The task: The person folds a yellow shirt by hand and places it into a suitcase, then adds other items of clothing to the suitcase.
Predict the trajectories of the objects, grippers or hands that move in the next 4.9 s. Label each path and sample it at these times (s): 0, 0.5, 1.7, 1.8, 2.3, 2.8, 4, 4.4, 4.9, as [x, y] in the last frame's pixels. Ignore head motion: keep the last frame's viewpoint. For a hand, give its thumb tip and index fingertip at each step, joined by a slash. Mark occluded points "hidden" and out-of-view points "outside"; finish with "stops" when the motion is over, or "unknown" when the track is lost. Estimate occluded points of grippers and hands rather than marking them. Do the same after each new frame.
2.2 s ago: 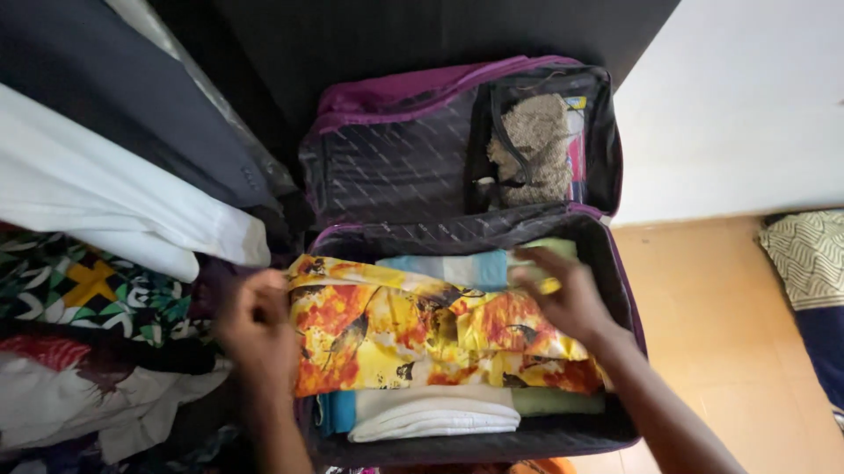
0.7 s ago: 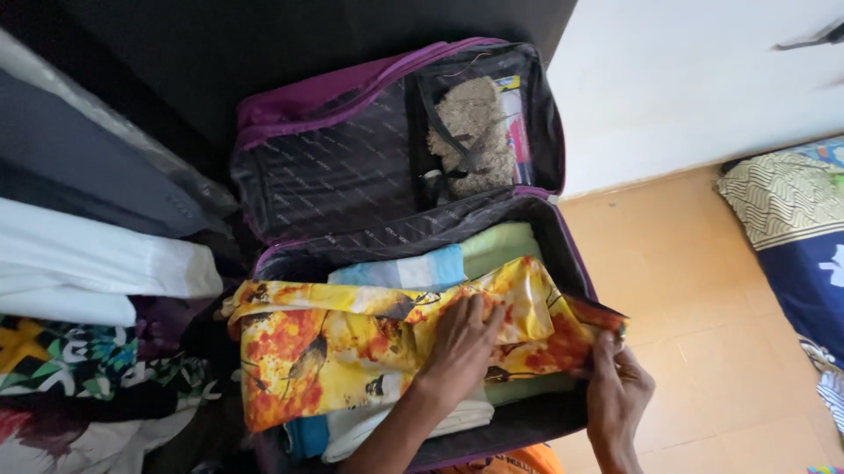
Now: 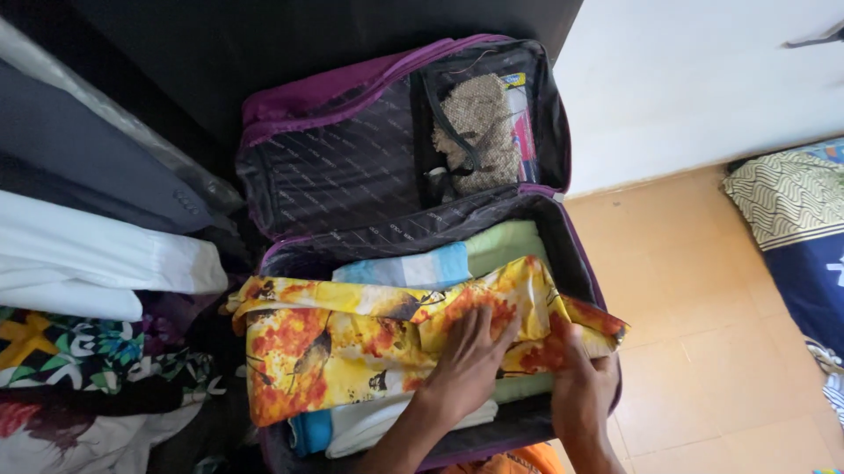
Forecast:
yellow floral shirt: [409, 342] [405, 340] [359, 343] [358, 342] [359, 339] [350, 343] [370, 347] stops
left hand: [482, 362]/[516, 315] [499, 372]/[509, 328] [486, 302]/[454, 267] [462, 291]/[452, 273] [437, 265]/[433, 263] [423, 292]/[407, 286] [469, 324]/[472, 335] [497, 358]/[485, 336] [478, 323]/[473, 324]
right hand: [584, 332]/[579, 314] [544, 320]/[526, 316] [483, 393]/[451, 346] [486, 391]/[450, 345] [492, 393]/[453, 358] [465, 323]/[471, 296] [501, 311]/[491, 291] [517, 303]/[491, 291] [505, 311]/[489, 287]

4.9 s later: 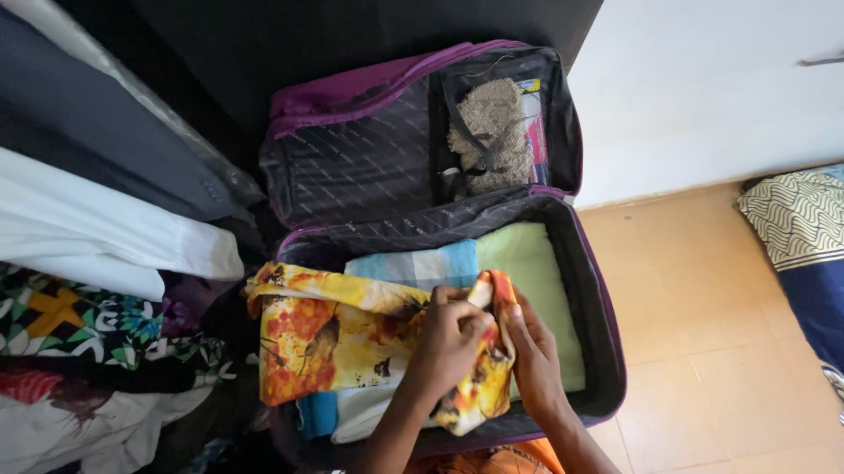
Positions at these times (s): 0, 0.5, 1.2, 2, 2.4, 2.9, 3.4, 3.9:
yellow floral shirt: [380, 337] [383, 338] [395, 335] [398, 337] [396, 334] stops
left hand: [489, 321]/[484, 322] [494, 318]/[492, 319] [483, 336]/[498, 291] [490, 350]/[499, 295] [495, 346]/[502, 298] [492, 351]/[504, 312] [504, 355]/[510, 300] [495, 385]/[485, 346]
right hand: [516, 311]/[501, 288] [487, 372]/[535, 304] [546, 347]/[552, 320] [536, 387]/[533, 352] [537, 375]/[546, 355] [524, 356]/[527, 346] [510, 353]/[538, 320] [500, 338]/[519, 319]

